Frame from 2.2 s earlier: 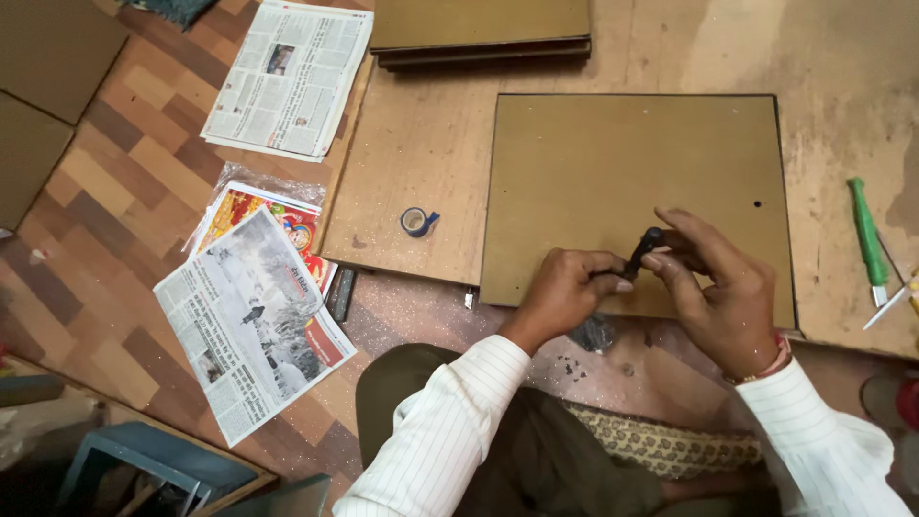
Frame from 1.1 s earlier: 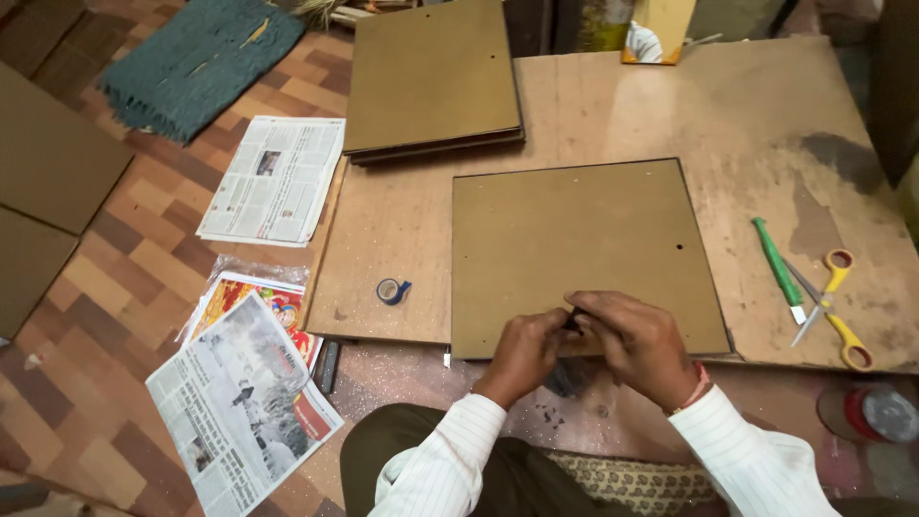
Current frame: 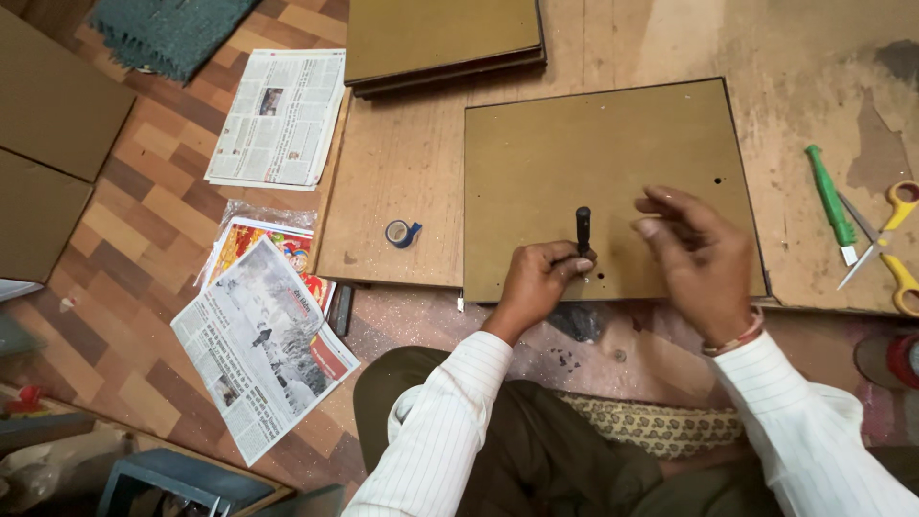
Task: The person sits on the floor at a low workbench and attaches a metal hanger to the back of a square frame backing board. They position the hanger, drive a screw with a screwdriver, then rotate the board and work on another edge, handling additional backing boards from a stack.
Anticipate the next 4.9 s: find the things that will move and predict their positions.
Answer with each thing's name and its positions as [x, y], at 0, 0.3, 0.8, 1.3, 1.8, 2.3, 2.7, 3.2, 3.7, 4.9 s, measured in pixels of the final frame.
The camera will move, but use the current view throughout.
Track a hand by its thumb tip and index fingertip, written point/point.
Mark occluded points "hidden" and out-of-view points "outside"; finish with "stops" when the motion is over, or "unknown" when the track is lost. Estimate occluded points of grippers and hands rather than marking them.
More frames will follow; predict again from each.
black-handled screwdriver: [583, 237] [584, 239] [597, 251] [599, 258] [607, 248] [595, 255] [613, 256] [601, 249] stops
right hand: [648, 222]/[651, 192] [660, 221]/[656, 207] [621, 251]/[616, 219] [608, 257]/[598, 240] [612, 249]/[606, 224] [609, 257]/[594, 234] [598, 249]/[620, 248] [611, 249]/[598, 221] stops

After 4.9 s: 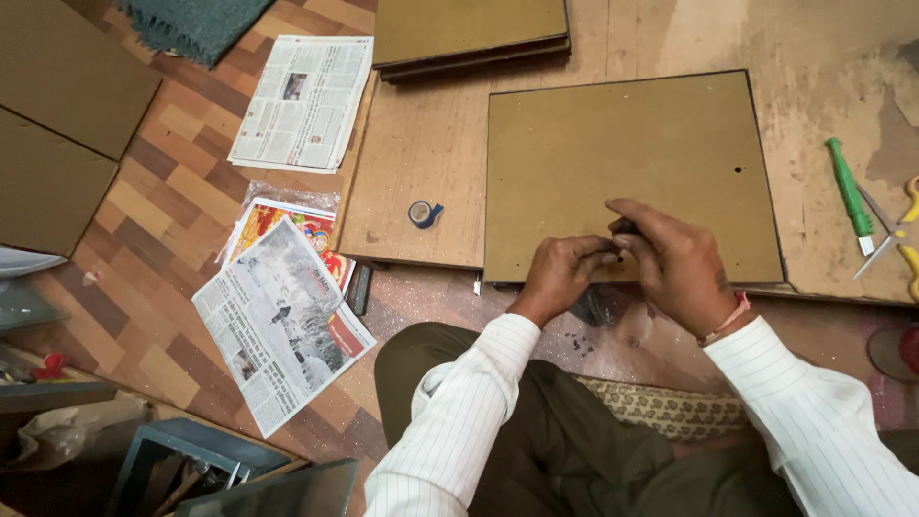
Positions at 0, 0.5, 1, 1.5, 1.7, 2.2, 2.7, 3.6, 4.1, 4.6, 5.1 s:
black-handled screwdriver: [620, 231] [620, 235] [656, 216] [771, 257] [753, 264] [724, 266] [713, 275] [706, 280] [791, 262] [764, 253] [743, 261]
brown frame with backing board: [626, 180] [626, 180] [626, 180] [612, 186] [607, 185] [603, 176] stops
left hand: [601, 254]/[612, 242] [597, 256]/[608, 245] [601, 254]/[609, 232] [641, 241]/[652, 232] [638, 243]/[645, 239] [650, 261]/[653, 248] [671, 267]/[681, 252] [663, 279]/[667, 277] [676, 271]/[673, 268] [668, 269]/[667, 267] [660, 266]/[673, 262]
right hand: [627, 235]/[614, 203] [622, 239]/[621, 225] [647, 215]/[657, 195] [738, 251]/[757, 251] [710, 265]/[744, 260] [696, 261]/[700, 247] [687, 279]/[683, 274] [701, 285]/[694, 276] [758, 251]/[752, 244] [760, 237]/[771, 214] [736, 259]/[776, 211]

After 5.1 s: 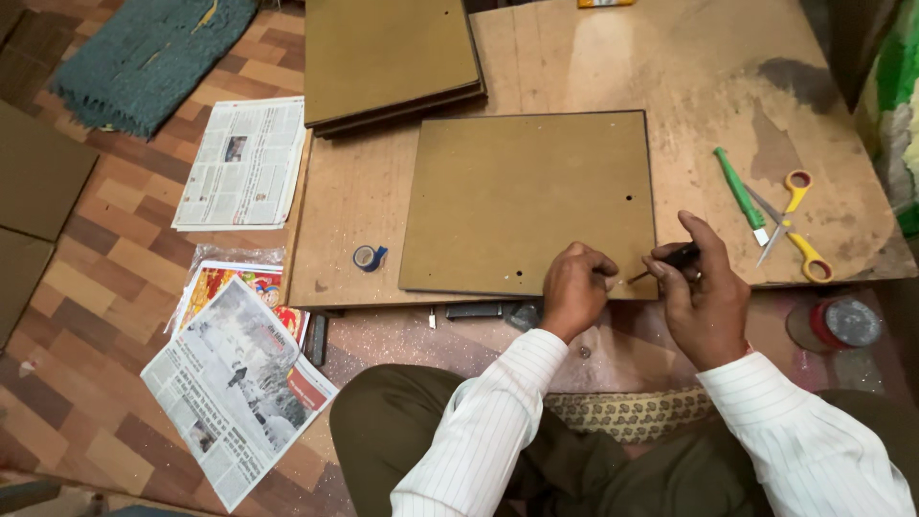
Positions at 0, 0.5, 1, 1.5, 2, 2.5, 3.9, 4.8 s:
black-handled screwdriver: [666, 263] [653, 265] [651, 261] [646, 262] [637, 259] [642, 267] [651, 258] [639, 259]
right hand: [661, 262]/[684, 215] [650, 260]/[670, 216] [644, 259]/[659, 225] [635, 260]/[650, 218] [644, 266]/[636, 224] [630, 268]/[639, 250] [637, 256]/[651, 220] [641, 260]/[640, 224]

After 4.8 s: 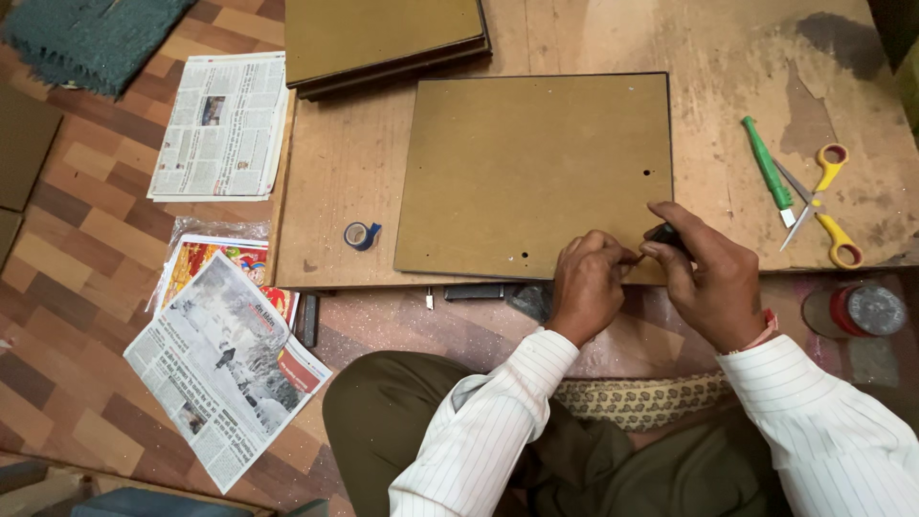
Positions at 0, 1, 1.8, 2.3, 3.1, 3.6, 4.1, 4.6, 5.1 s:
left hand: [621, 266]/[635, 258] [633, 258]/[646, 243] [643, 255]/[645, 244] [635, 255]/[644, 244] [626, 257]/[640, 242] [621, 261]/[641, 249] [632, 262]/[645, 245] stops
right hand: [655, 242]/[658, 204] [645, 237]/[662, 227] [667, 226]/[667, 196] [664, 229]/[666, 201] [660, 241]/[660, 207] [651, 245]/[661, 223] [659, 242]/[663, 225] [659, 237]/[659, 197] [658, 240]/[654, 199]

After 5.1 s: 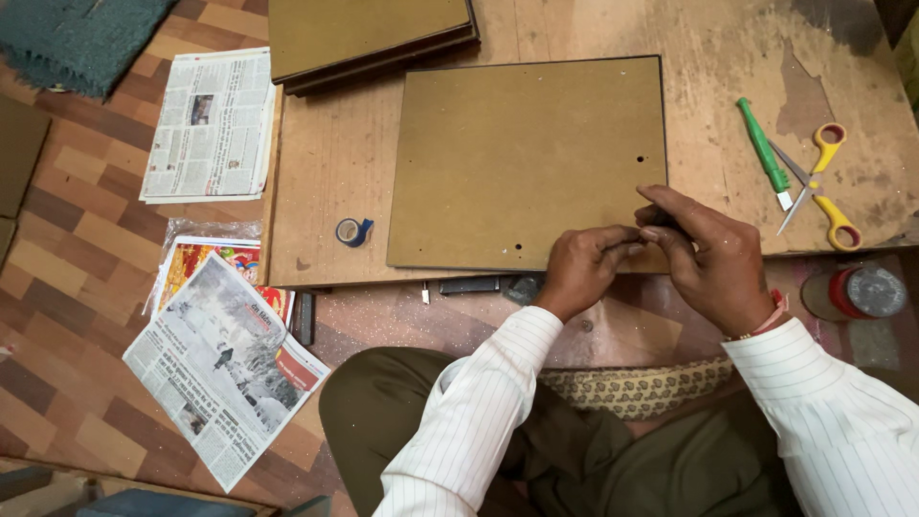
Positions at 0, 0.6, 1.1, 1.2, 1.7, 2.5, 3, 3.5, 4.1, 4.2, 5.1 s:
black-handled screwdriver: [649, 220] [653, 221] [655, 218] [655, 217] [661, 222] [649, 222] [630, 206] [615, 208] [629, 236] [633, 238] [653, 231]
right hand: [653, 227]/[648, 186] [644, 223]/[647, 202] [643, 221]/[652, 205] [643, 222]/[650, 193] [642, 221]/[654, 207] [647, 228]/[643, 190] [704, 215]/[708, 205] [654, 264]/[675, 247] [646, 244]/[627, 211] [645, 238]/[629, 214] [658, 231]/[652, 211]

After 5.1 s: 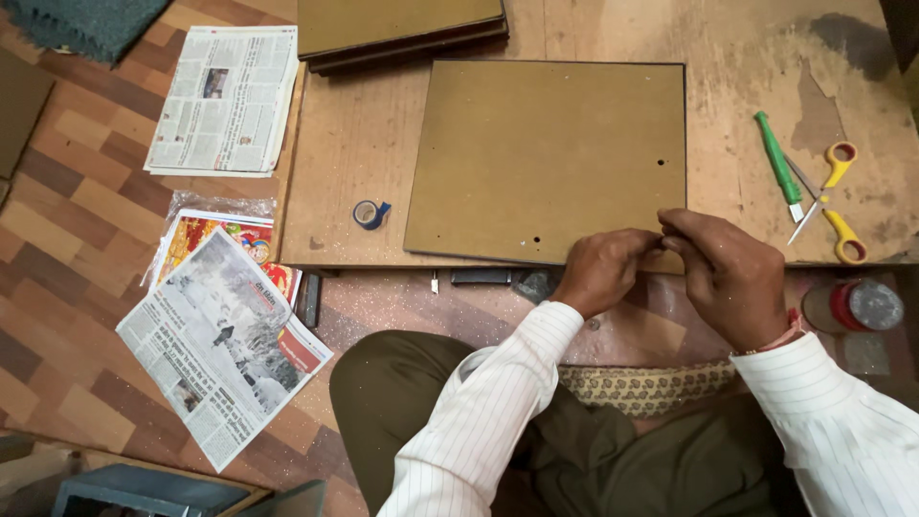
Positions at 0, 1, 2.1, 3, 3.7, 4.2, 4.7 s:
black-handled screwdriver: [666, 234] [676, 251] [724, 257] [731, 257] [723, 256] [724, 253] [745, 263]
brown frame with backing board: [553, 159] [549, 160] [570, 149] [569, 149] [567, 154] [567, 155] [559, 160]
left hand: [640, 246]/[659, 238] [635, 247]/[646, 234] [687, 273]/[696, 267] [686, 276]/[695, 266] [691, 269]/[690, 268] [682, 261]/[686, 263] [591, 243]/[597, 256]
right hand: [674, 233]/[670, 213] [690, 260]/[673, 251] [792, 288]/[734, 262] [750, 267]/[729, 259] [758, 267]/[714, 263] [736, 250]/[729, 255] [708, 265]/[720, 274]

